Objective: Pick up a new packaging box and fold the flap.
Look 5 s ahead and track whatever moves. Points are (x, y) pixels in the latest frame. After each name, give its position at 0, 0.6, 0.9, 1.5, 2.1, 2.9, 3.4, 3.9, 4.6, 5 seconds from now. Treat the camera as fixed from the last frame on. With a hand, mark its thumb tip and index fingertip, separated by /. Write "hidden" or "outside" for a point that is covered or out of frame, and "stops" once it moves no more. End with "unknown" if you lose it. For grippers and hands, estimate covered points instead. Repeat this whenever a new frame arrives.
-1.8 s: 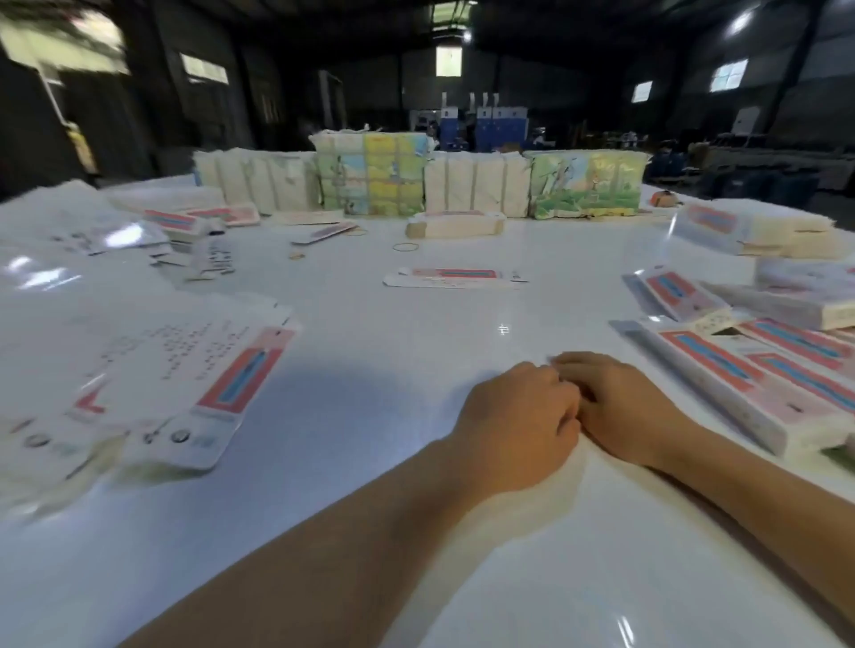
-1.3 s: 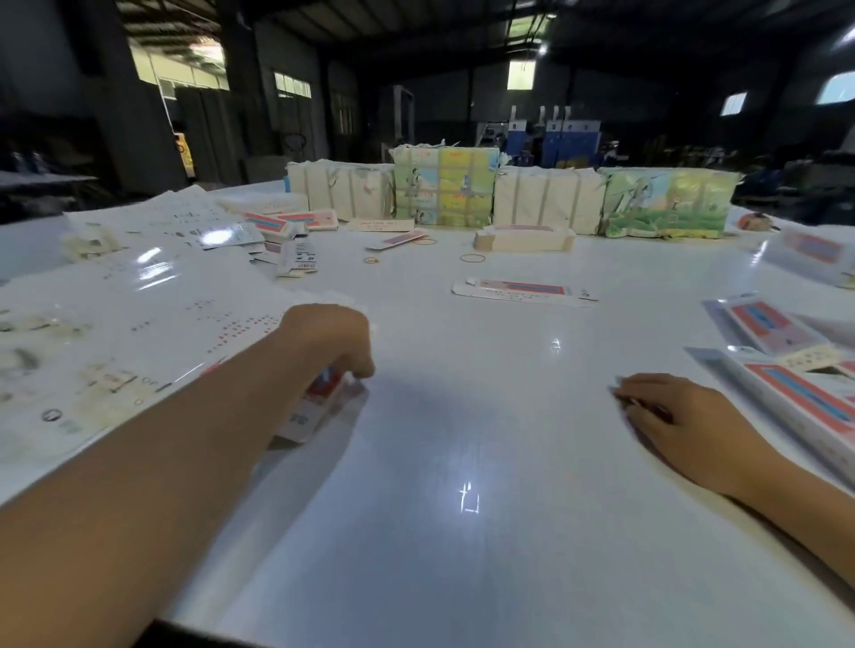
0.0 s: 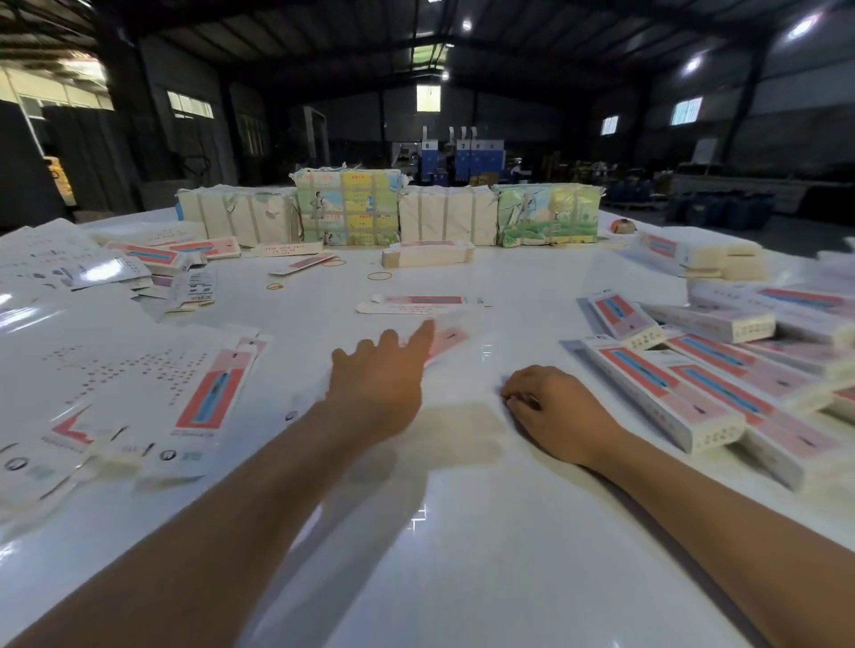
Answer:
pink and white toothbrush box: (381, 371) (432, 404) (432, 398) (431, 395) (437, 392) (443, 394) (449, 399) (452, 391) stops
left hand: (403, 358)/(426, 306) (507, 408)/(472, 335) (510, 397)/(467, 319) (508, 400)/(473, 324) (498, 401)/(446, 372) (502, 406)/(451, 363) (513, 418)/(461, 368) (514, 398)/(457, 357) (528, 407)/(475, 365) (523, 402)/(476, 360)
right hand: (510, 395)/(501, 399) (578, 350)/(561, 333) (521, 372)/(515, 339) (523, 384)/(517, 329) (533, 367)/(539, 318) (547, 362)/(544, 382) (551, 373)/(540, 379) (547, 345)/(589, 309) (546, 345)/(542, 366) (545, 346)/(518, 335)

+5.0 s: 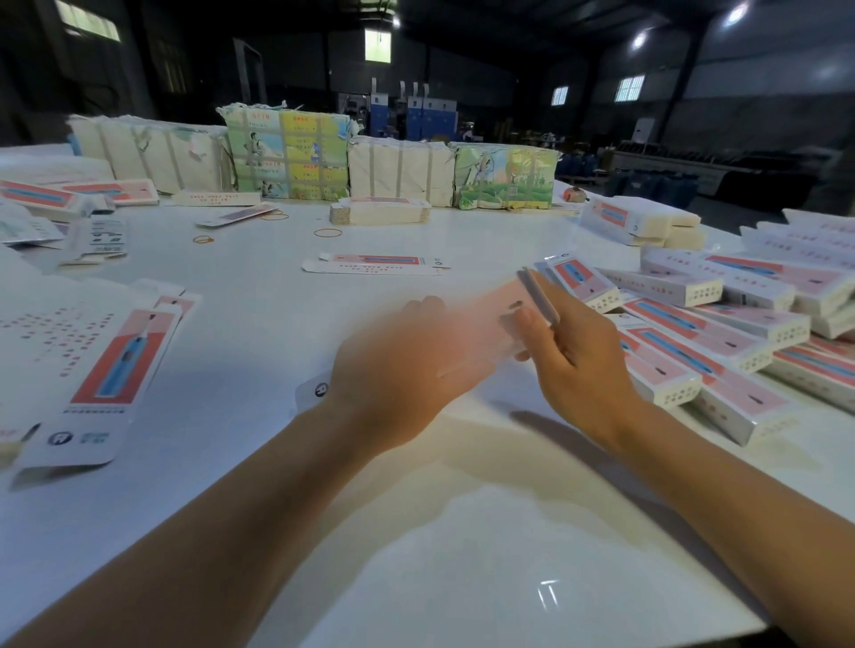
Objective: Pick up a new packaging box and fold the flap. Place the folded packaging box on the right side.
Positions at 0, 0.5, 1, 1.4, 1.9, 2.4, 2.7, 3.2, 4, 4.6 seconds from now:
pink and white toothbrush box: (427, 350) (403, 356) (411, 355) (399, 362) (399, 370) (395, 356) (407, 367) (830, 137) (784, 222) (784, 222)
pink and white toothbrush box: (115, 369) (115, 369) (115, 369) (115, 369) (115, 369) (115, 369) (115, 369) (115, 369) (115, 369) (87, 378)
left hand: (495, 362)/(441, 319) (482, 363)/(441, 302) (495, 367)/(436, 314) (489, 370)/(436, 311) (500, 372)/(444, 328) (481, 358)/(428, 304) (450, 404)/(423, 350) (468, 389)/(471, 366) (469, 377)/(470, 360) (166, 350)/(140, 338)
right hand: (522, 300)/(490, 290) (515, 305)/(496, 279) (521, 308)/(510, 257) (508, 320)/(498, 270) (500, 324)/(493, 275) (472, 328)/(465, 293) (460, 396)/(444, 321) (835, 210)/(829, 181) (477, 371)/(460, 370) (484, 376)/(468, 374)

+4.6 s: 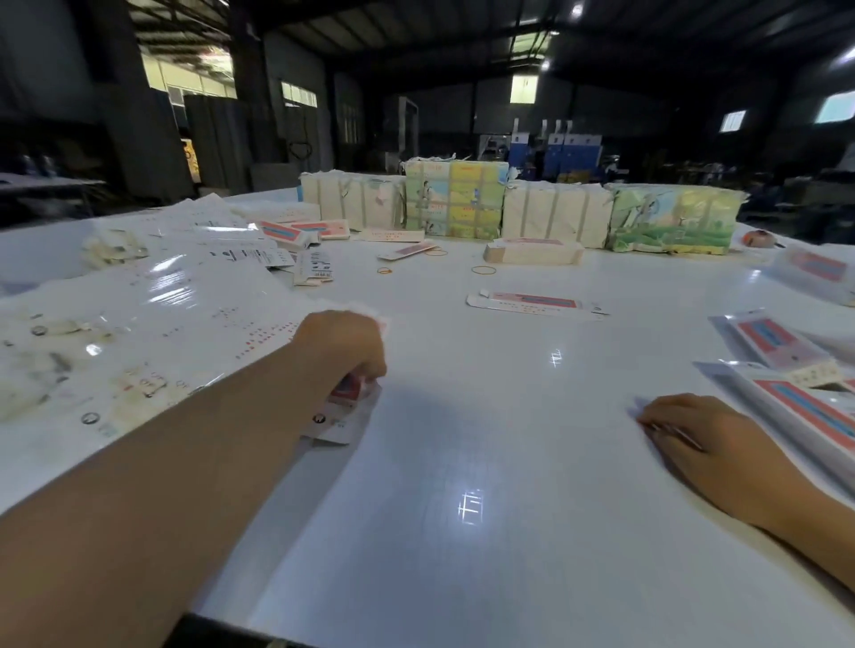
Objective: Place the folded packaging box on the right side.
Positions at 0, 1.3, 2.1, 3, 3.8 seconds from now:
pink and white toothbrush box: (345, 382) (625, 407) (620, 407) (604, 403) (616, 417)
left hand: (376, 366)/(360, 354) (654, 426)/(630, 367) (654, 450)/(632, 356) (661, 420)/(619, 359) (696, 431)/(642, 373)
right hand: (658, 439)/(638, 432) (740, 372)/(725, 373) (711, 422)/(702, 386) (697, 385)/(716, 338) (720, 389)/(689, 386)

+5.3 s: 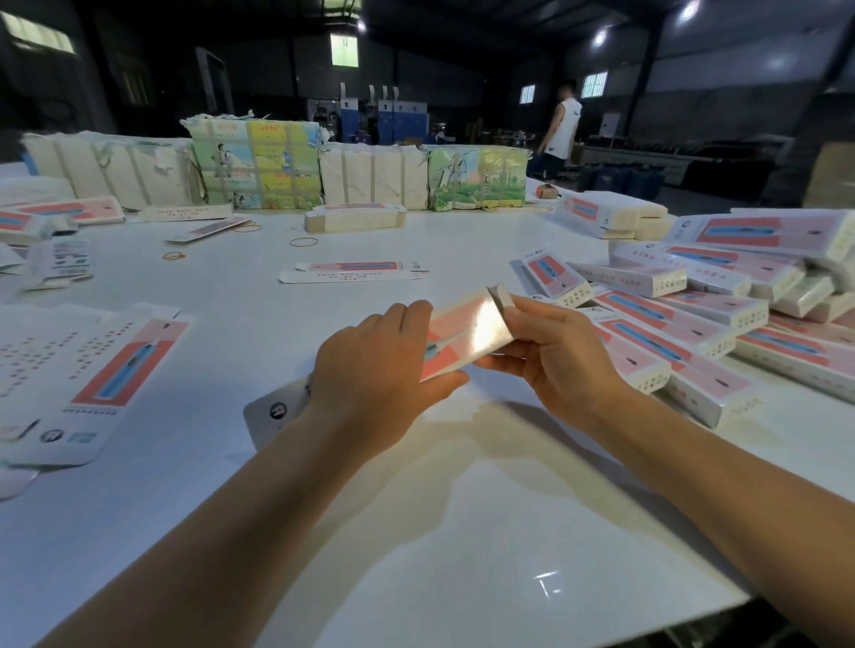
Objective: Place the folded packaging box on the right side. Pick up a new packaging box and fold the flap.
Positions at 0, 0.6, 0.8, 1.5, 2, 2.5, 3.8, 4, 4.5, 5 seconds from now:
pink and white toothbrush box: (390, 363) (388, 373) (386, 375) (363, 386) outside (803, 207) stops
pink and white toothbrush box: (119, 374) (119, 374) (119, 374) (119, 374) hidden hidden (111, 384) (125, 368) (402, 355) (417, 364)
left hand: (465, 369)/(423, 300) (467, 370)/(432, 303) (457, 389)/(416, 346) (462, 395)/(426, 330) (472, 409)/(465, 399) (490, 400)/(480, 391) (138, 389)/(139, 367) (141, 355)/(140, 349) (462, 353)/(432, 295) (481, 366)/(440, 312)
right hand: (494, 315)/(475, 301) (506, 332)/(473, 337) (490, 332)/(468, 325) (458, 389)/(441, 306) outside (805, 93)/(804, 59) (472, 377)/(457, 381) (469, 376)/(455, 380) (489, 343)/(466, 350) (504, 330)/(485, 312)

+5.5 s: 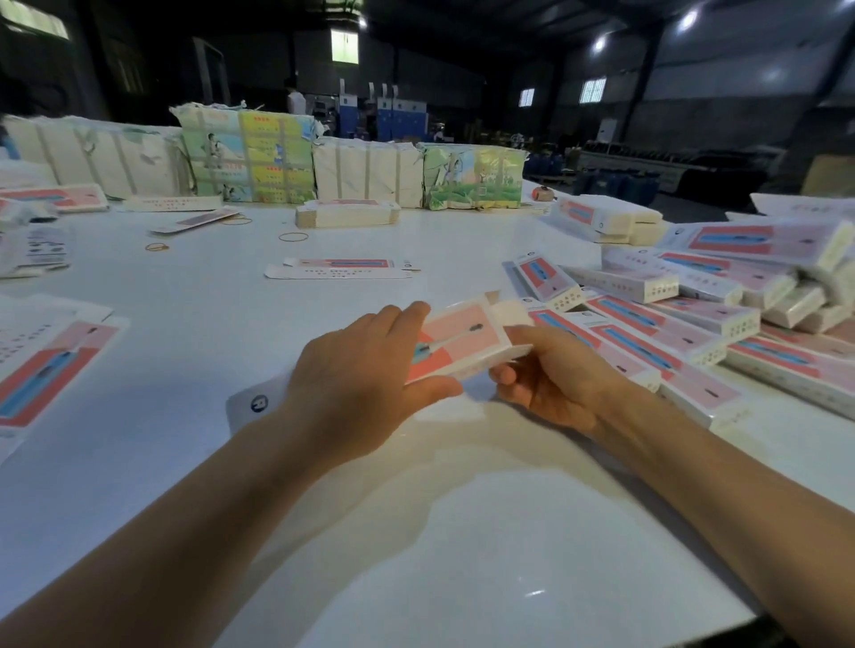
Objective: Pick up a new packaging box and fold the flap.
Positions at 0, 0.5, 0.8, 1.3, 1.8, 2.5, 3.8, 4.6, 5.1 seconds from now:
pink and white toothbrush box: (394, 363) (375, 376) (374, 389) (379, 381) (387, 394) (387, 376) (391, 375) (376, 383) (349, 390)
left hand: (459, 373)/(429, 295) (463, 372)/(425, 304) (470, 391)/(439, 318) (467, 368)/(429, 316) (481, 389)/(443, 326) (472, 386)/(441, 302) (481, 386)/(449, 301) (481, 364)/(431, 289) (445, 396)/(422, 317)
right hand: (486, 338)/(472, 330) (483, 331)/(495, 286) (481, 343)/(475, 352) (486, 323)/(503, 296) (484, 333)/(489, 364) (489, 333)/(477, 318) (511, 345)/(479, 325) (485, 323)/(474, 343) (456, 395)/(443, 313)

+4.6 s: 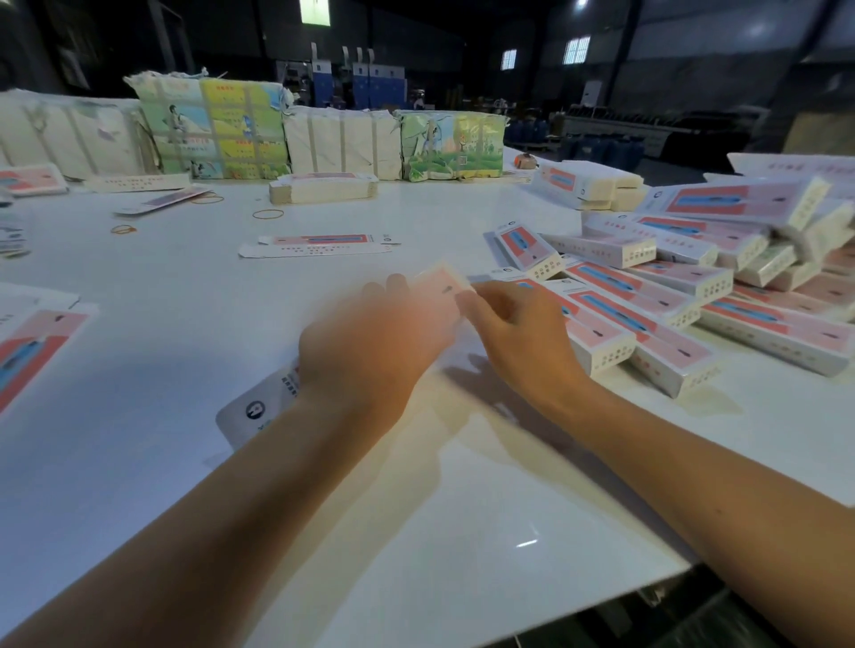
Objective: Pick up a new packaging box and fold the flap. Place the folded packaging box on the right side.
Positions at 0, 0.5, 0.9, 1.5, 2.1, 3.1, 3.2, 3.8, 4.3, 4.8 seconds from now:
pink and white toothbrush box: (354, 354) (328, 362) (614, 138) (692, 224) stops
pink and white toothbrush box: (21, 358) (21, 358) (21, 358) (21, 358) (21, 358) (348, 376) (359, 385) (348, 343) (331, 335) (347, 357)
left hand: (459, 330)/(407, 257) (425, 364)/(400, 286) (435, 368)/(424, 362) (441, 353)/(440, 348) (255, 323)/(245, 307) (356, 312)/(363, 334) (370, 321)/(364, 352) (404, 361)/(371, 308) (403, 334)/(364, 300) (414, 361)/(382, 312)
right hand: (463, 290)/(453, 310) (436, 363)/(421, 281) (650, 180)/(651, 138) (533, 212)/(511, 196) (434, 349)/(422, 357) (434, 337)/(423, 349) (435, 335)/(429, 355) (459, 311)/(443, 304) (450, 282)/(426, 298) (452, 303)/(436, 288)

